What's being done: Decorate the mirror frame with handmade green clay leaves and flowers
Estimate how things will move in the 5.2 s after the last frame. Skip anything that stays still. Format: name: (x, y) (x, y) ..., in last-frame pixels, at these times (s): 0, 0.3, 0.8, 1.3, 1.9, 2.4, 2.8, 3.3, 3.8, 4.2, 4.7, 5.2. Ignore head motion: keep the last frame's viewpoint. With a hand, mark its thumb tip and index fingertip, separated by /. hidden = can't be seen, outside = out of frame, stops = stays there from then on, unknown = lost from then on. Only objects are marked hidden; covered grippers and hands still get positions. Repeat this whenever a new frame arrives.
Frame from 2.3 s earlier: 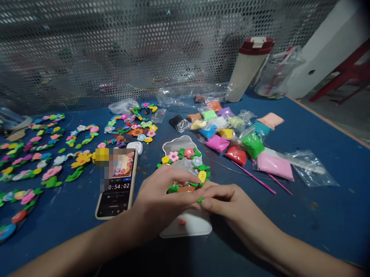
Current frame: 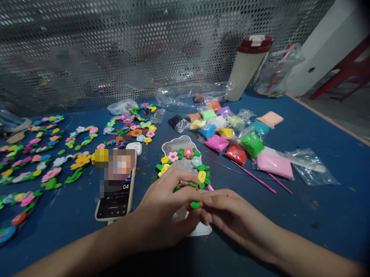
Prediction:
pink plastic sculpting knife: (210, 188) (210, 188) (210, 188) (215, 191) (219, 195) (201, 209) (200, 206) (198, 208) (198, 209) (198, 209) (193, 210) (192, 208)
left hand: (192, 205)/(209, 201) (196, 210)/(208, 202) (163, 230)/(179, 229) (166, 234)/(177, 237) (171, 228)/(183, 230) (172, 226)/(183, 229) (172, 227)/(182, 229) (173, 229)/(181, 231) (173, 225)/(180, 228) (174, 226)/(181, 229) (175, 226)/(183, 228) (185, 221)/(182, 202)
right hand: (203, 200)/(203, 210) (201, 215)/(194, 211) (188, 218)/(185, 220) (192, 215)/(190, 211) (236, 199)/(225, 207) (210, 209)/(208, 219) (211, 207)/(204, 210) (210, 207)/(203, 210) (210, 208)/(203, 211) (210, 209)/(202, 211) (208, 213)/(202, 213) (210, 202)/(206, 211)

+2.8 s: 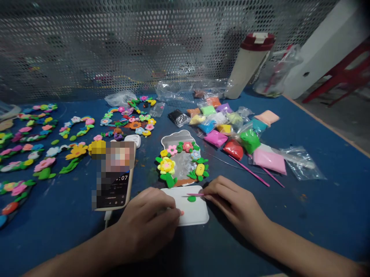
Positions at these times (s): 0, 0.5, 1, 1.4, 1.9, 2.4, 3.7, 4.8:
pink plastic sculpting knife: (199, 195) (198, 197) (198, 198) (198, 198) (194, 198) (192, 196) (213, 200) (239, 196)
left hand: (172, 215)/(181, 217) (172, 217)/(181, 219) (172, 214)/(179, 216) (173, 214)/(180, 217) (174, 214)/(182, 216) (184, 209)/(182, 192) (195, 202)/(198, 200) (185, 200)/(186, 197)
right hand: (210, 197)/(203, 200) (208, 197)/(201, 200) (208, 198)/(202, 201) (208, 199)/(200, 202) (207, 202)/(200, 203) (208, 192)/(205, 201) (223, 208)/(217, 216) (233, 223)/(224, 193)

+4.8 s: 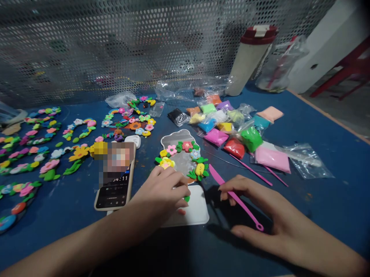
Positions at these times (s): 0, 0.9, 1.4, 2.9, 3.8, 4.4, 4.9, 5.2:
pink plastic sculpting knife: (235, 197) (222, 217) (222, 190) (226, 195) (220, 210) (218, 209) (223, 187) (220, 187)
left hand: (185, 200)/(185, 197) (187, 201)/(189, 206) (178, 186)/(188, 181) (187, 204)/(183, 194) (187, 198)/(191, 196) (187, 199)/(190, 197) (185, 199)/(191, 193) (188, 205)/(188, 190)
right hand: (232, 224)/(222, 194) (205, 221)/(213, 237) (207, 193)/(205, 197) (210, 195)/(201, 196) (207, 210)/(194, 204) (205, 207)/(196, 205) (209, 189)/(205, 191) (206, 190)/(202, 193)

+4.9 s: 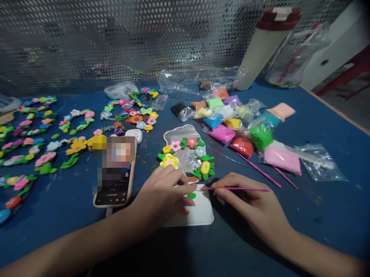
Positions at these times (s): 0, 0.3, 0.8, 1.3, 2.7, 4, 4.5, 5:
pink plastic sculpting knife: (232, 189) (229, 188) (227, 196) (224, 197) (225, 202) (226, 194) (220, 200) (221, 201)
left hand: (189, 199)/(195, 192) (192, 205)/(193, 189) (185, 198)/(190, 197) (185, 196)/(189, 197) (188, 198)/(189, 197) (187, 196)/(187, 195) stops
right hand: (217, 190)/(212, 192) (214, 191)/(209, 195) (213, 198)/(209, 203) (211, 197)/(205, 202) (211, 201)/(206, 205) (210, 195)/(205, 198) (205, 200)/(201, 203) (206, 199)/(201, 203)

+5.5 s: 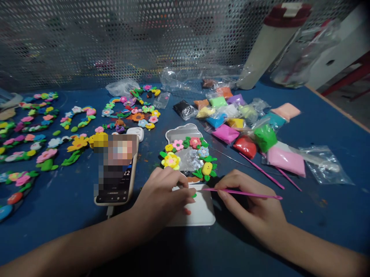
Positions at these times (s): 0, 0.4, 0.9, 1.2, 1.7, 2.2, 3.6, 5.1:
pink plastic sculpting knife: (241, 193) (233, 203) (228, 215) (227, 213) (225, 204) (226, 208) (225, 210) (224, 224)
left hand: (188, 196)/(194, 198) (195, 203)/(193, 192) (192, 198)/(192, 195) stops
right hand: (222, 192)/(216, 195) (216, 201)/(207, 202) (217, 211)/(199, 205) (213, 209)/(199, 206) (210, 202)/(201, 204) (209, 205)/(201, 207) (208, 206)/(199, 207) (209, 213)/(196, 212)

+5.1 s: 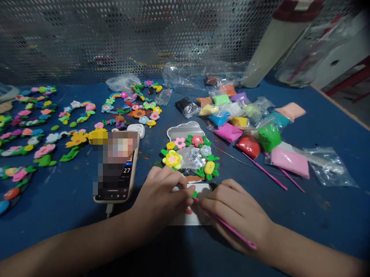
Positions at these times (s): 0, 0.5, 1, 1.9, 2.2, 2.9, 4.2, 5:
green clay leaf: (194, 195) (195, 196) (208, 206) (219, 208) (221, 207) (225, 206) hidden (207, 171)
pink plastic sculpting knife: (227, 225) (253, 219) hidden hidden (261, 210) stops
left hand: (194, 197)/(194, 197) (195, 198)/(198, 195) (196, 209)/(207, 205) (225, 217)/(211, 205) (219, 206)/(213, 212) (228, 200)/(221, 211) (212, 159)/(205, 171) (211, 163)/(204, 171)
right hand: (211, 213)/(198, 211) (262, 213)/(234, 200) (209, 218)/(200, 189) (224, 210)/(210, 182) (231, 211)/(215, 184) (220, 217)/(225, 211) (243, 177)/(231, 177) (240, 174)/(233, 176)

